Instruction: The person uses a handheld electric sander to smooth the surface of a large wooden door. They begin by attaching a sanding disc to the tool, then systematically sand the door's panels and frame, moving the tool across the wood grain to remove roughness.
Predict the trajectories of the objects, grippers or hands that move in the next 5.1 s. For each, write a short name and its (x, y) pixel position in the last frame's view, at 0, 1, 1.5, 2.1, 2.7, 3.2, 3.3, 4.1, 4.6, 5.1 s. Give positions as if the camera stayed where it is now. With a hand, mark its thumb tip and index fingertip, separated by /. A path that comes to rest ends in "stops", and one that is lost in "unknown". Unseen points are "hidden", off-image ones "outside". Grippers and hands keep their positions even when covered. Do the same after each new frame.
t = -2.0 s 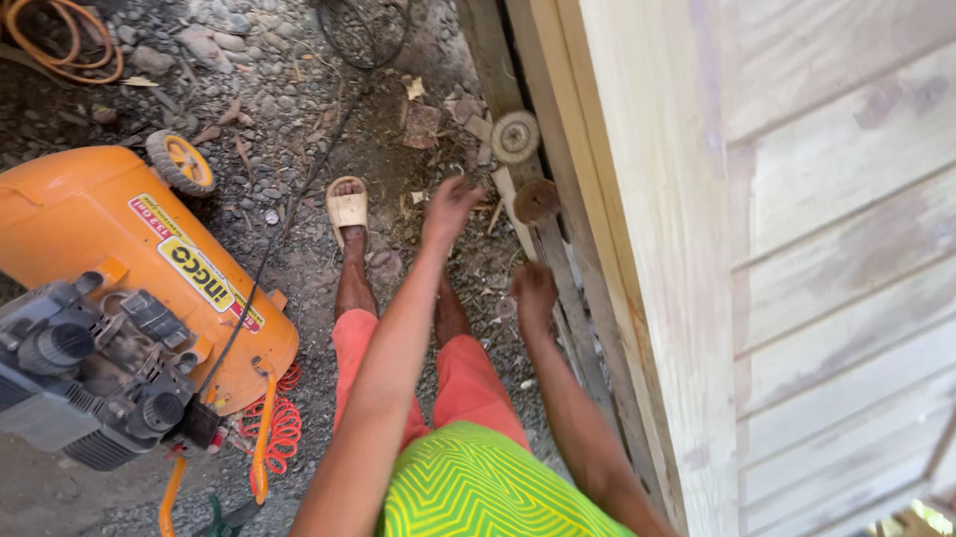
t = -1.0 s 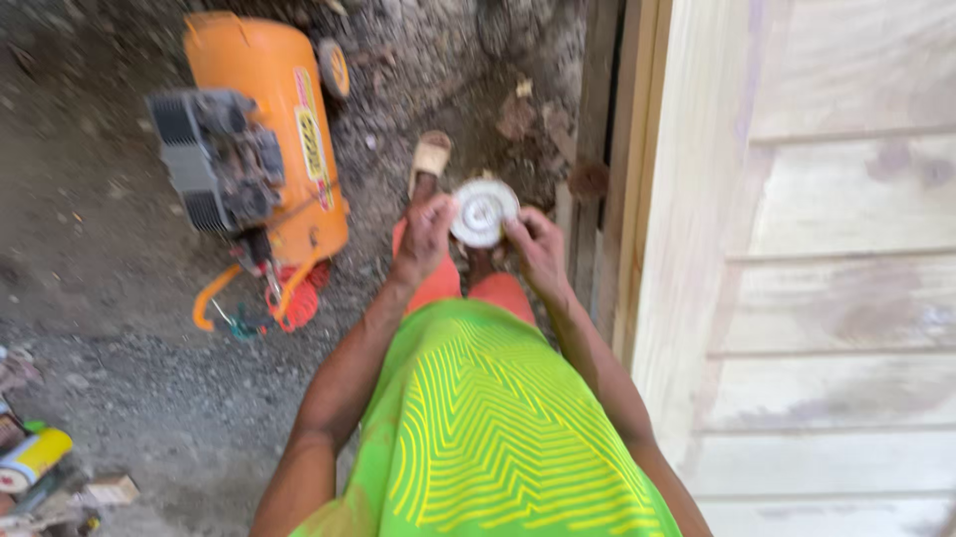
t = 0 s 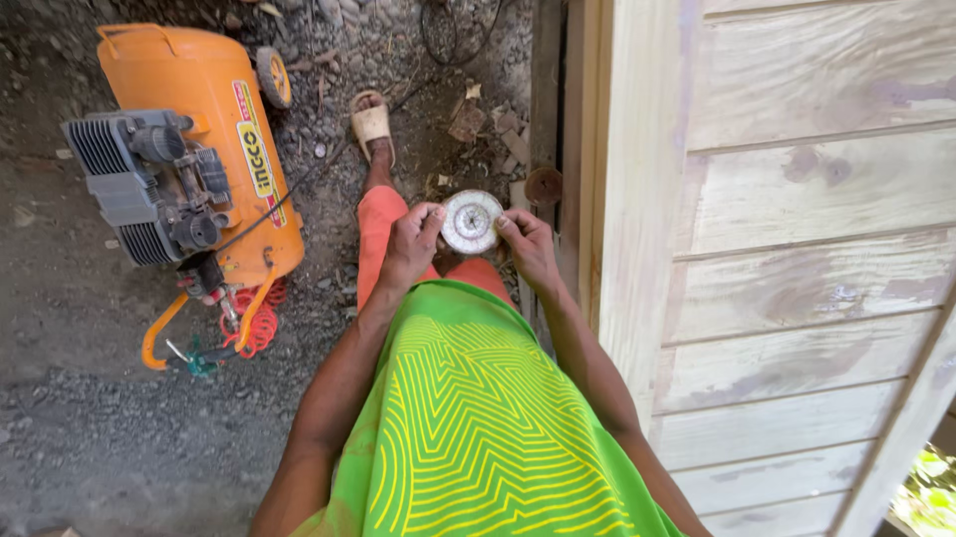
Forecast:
white sanding disc: (471, 221) (545, 81) (572, 70) (654, 95) (638, 90) stops
left hand: (442, 210)/(447, 215) (351, 95)/(351, 86) (331, 167)/(325, 170) (338, 149)/(335, 161) (355, 121)/(314, 122) (299, 88)/(259, 78) (298, 82)/(270, 73) (210, 15)/(199, 18) (251, 46)/(236, 47) outside
right hand: (502, 216)/(494, 224) (566, 89)/(566, 91) (597, 88)/(595, 91) (667, 108)/(665, 109) (528, 34)/(534, 32) outside outside outside outside (276, 32)/outside

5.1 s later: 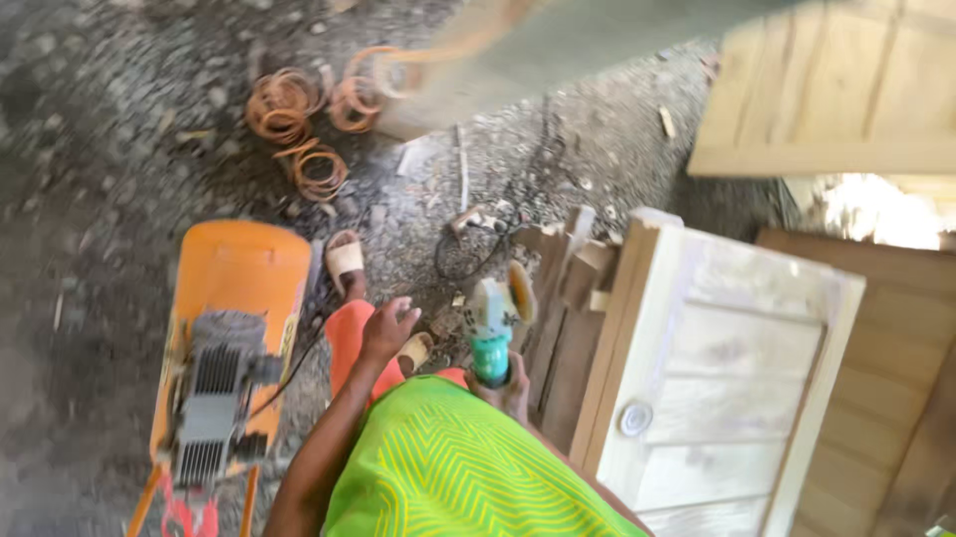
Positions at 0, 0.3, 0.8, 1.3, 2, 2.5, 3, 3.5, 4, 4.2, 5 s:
green electric angle grinder: (490, 346) (613, 446) outside outside (679, 497) outside outside outside (607, 517) (614, 521) (617, 523)
worn purple-rimmed sanding disc: (521, 292) (684, 436) outside outside outside outside outside outside (641, 521) (647, 522) (655, 523)
small metal lock nut: hidden hidden hidden hidden hidden hidden hidden outside (641, 521) (647, 521) hidden
left hand: (421, 321)/(410, 308) (619, 441)/(624, 396) outside (520, 396)/(508, 387) (578, 291)/(554, 277) (535, 246)/(513, 238) (471, 299)/(450, 293) (551, 395)/(550, 376) (623, 519)/(639, 486) (621, 531)/(638, 495) outside/(649, 500)
right hand: (469, 388)/(498, 364) (556, 445)/(584, 438) outside (625, 534)/(623, 536) (656, 477)/(641, 464) outside outside (586, 535)/outside (599, 504)/(601, 528) (608, 520)/outside (682, 512)/(669, 518)

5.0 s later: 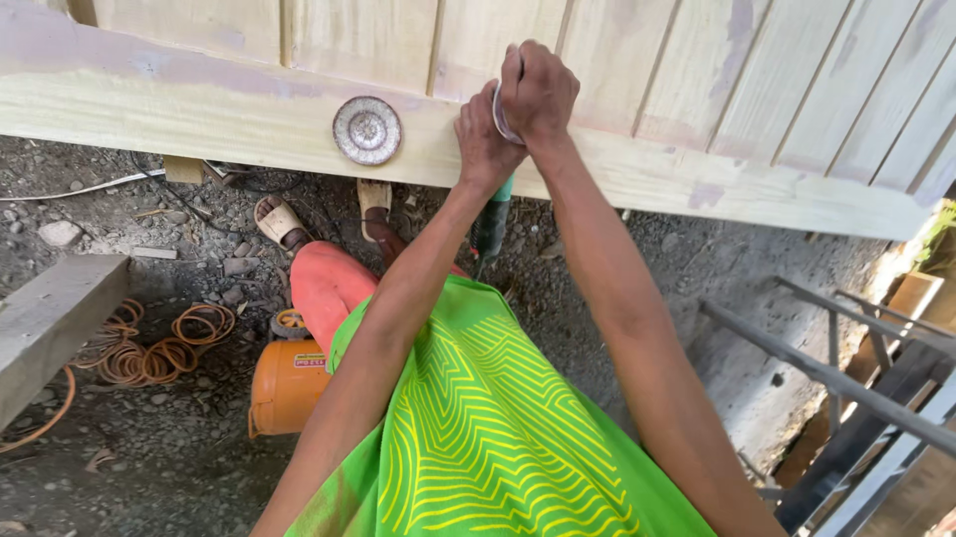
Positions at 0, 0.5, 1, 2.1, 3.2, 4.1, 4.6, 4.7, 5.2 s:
worn purple-rimmed sanding disc: (512, 113) (513, 113) (524, 110) (531, 103) stops
left hand: (539, 136)/(496, 81) (540, 134)/(491, 81) (546, 137)/(501, 76) (519, 118)/(504, 92) (520, 128)/(530, 61) (512, 127)/(524, 64) (533, 144)/(525, 67) (523, 131)/(523, 58) (516, 128)/(520, 61)
right hand: (510, 48)/(519, 68) (528, 44)/(534, 77) (501, 57)/(519, 42) (463, 126)/(478, 118) (524, 120)/(540, 105) (533, 131)/(533, 103) (539, 119)/(543, 94) (531, 117)/(545, 95) (518, 122)/(548, 105)

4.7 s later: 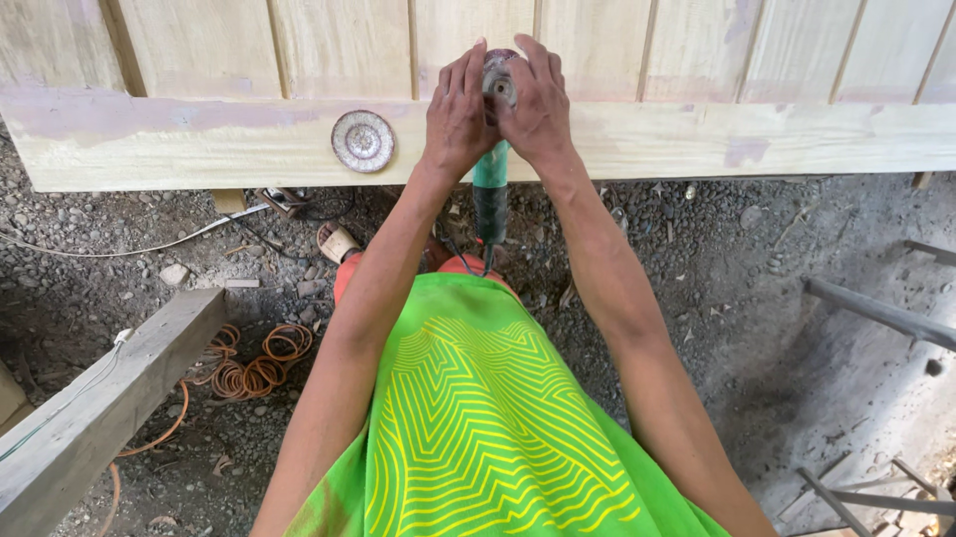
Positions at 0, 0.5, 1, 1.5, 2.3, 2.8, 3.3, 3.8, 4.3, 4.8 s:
small metal lock nut: (500, 88) (501, 90) (504, 90) (504, 87) (503, 88) (502, 91) (503, 85) (566, 77) hidden hidden
left hand: (499, 111)/(476, 38) (492, 109)/(474, 41) (502, 114)/(474, 41) (508, 113)/(478, 41) (494, 106)/(477, 39) (494, 110)/(476, 44) (492, 103)/(479, 41) (511, 127)/(479, 41) (484, 81)/(472, 51) (485, 80)/(474, 61)
right hand: (502, 95)/(509, 70) (491, 102)/(517, 80) (494, 101)/(515, 83) (508, 103)/(513, 71) (498, 97)/(511, 77) (494, 99)/(511, 81) (493, 96)/(522, 78) (555, 79)/(564, 74) (505, 93)/(531, 68) (509, 86)/(527, 84)

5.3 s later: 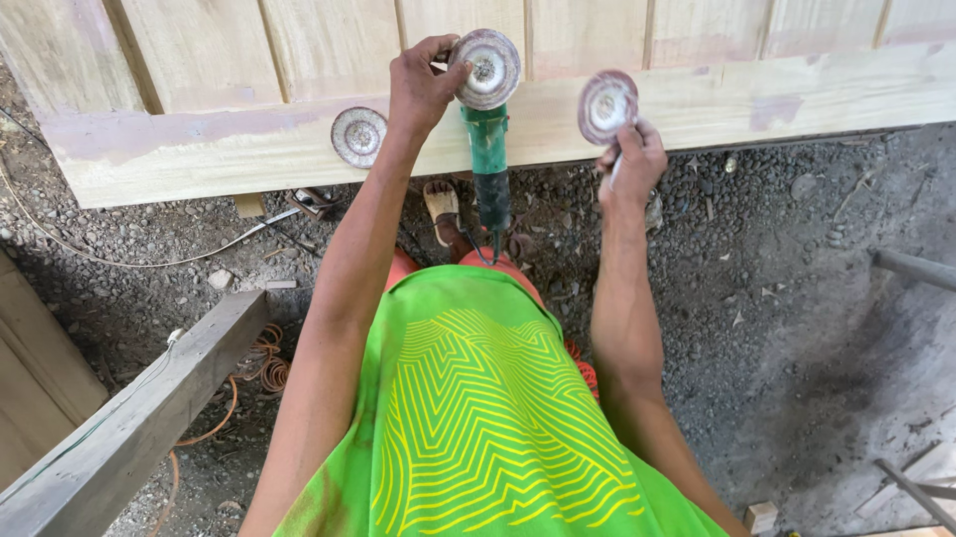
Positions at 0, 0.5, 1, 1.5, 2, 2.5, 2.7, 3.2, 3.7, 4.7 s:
white sanding disc: (360, 137) (360, 137) (360, 137) (360, 137) (360, 137) (360, 137) (360, 137) (345, 124) (359, 141) (486, 63)
worn purple-rimmed sanding disc: (608, 107) (593, 195) (567, 195) (578, 211) (405, 246) (344, 198) hidden hidden hidden hidden
small metal lock nut: hidden hidden hidden hidden hidden (404, 147) (406, 164) (379, 126) (392, 143) hidden
left hand: (468, 62)/(459, 38) (457, 52)/(458, 43) (426, 66)/(425, 54) (436, 232)/(431, 218) (383, 257)/(379, 244) (332, 209)/(328, 201) (327, 188)/(325, 180) (312, 186)/(316, 177) (312, 187)/(318, 182) (473, 61)/(449, 26)
right hand: (625, 124)/(624, 116) (610, 211)/(611, 208) (584, 207)/(583, 207) (590, 233)/(596, 228) (435, 222)/(434, 217) (378, 147)/(401, 140) (380, 163)/(402, 153) (354, 129)/(377, 124) (369, 143)/(386, 144) (502, 58)/(513, 44)

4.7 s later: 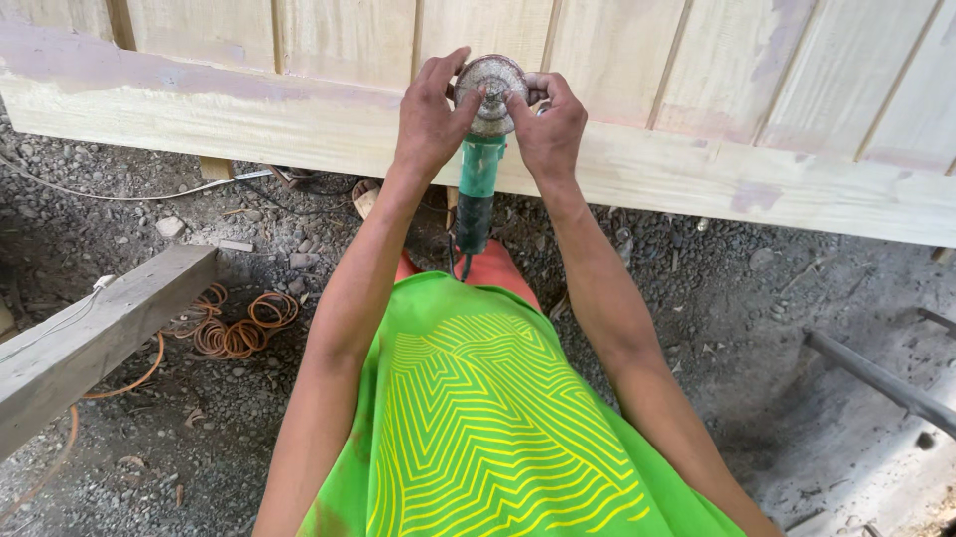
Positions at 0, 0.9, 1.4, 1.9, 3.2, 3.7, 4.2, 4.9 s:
white sanding disc: (491, 94) (488, 95) (490, 95) (490, 96) (507, 259) (510, 277) (500, 253) (493, 247)
left hand: (479, 89)/(462, 46) (481, 86)/(469, 52) (483, 88)/(471, 54) (485, 90)/(474, 53) (502, 239)/(503, 223) (504, 251)/(505, 227) (487, 227)/(484, 203) (495, 231)/(495, 207)
right hand: (509, 94)/(523, 82) (496, 83)/(514, 64) (502, 100)/(522, 64) (505, 98)/(514, 78) (523, 233)/(522, 222) (519, 255)/(518, 243) (517, 224)/(516, 218) (517, 223)/(511, 222)

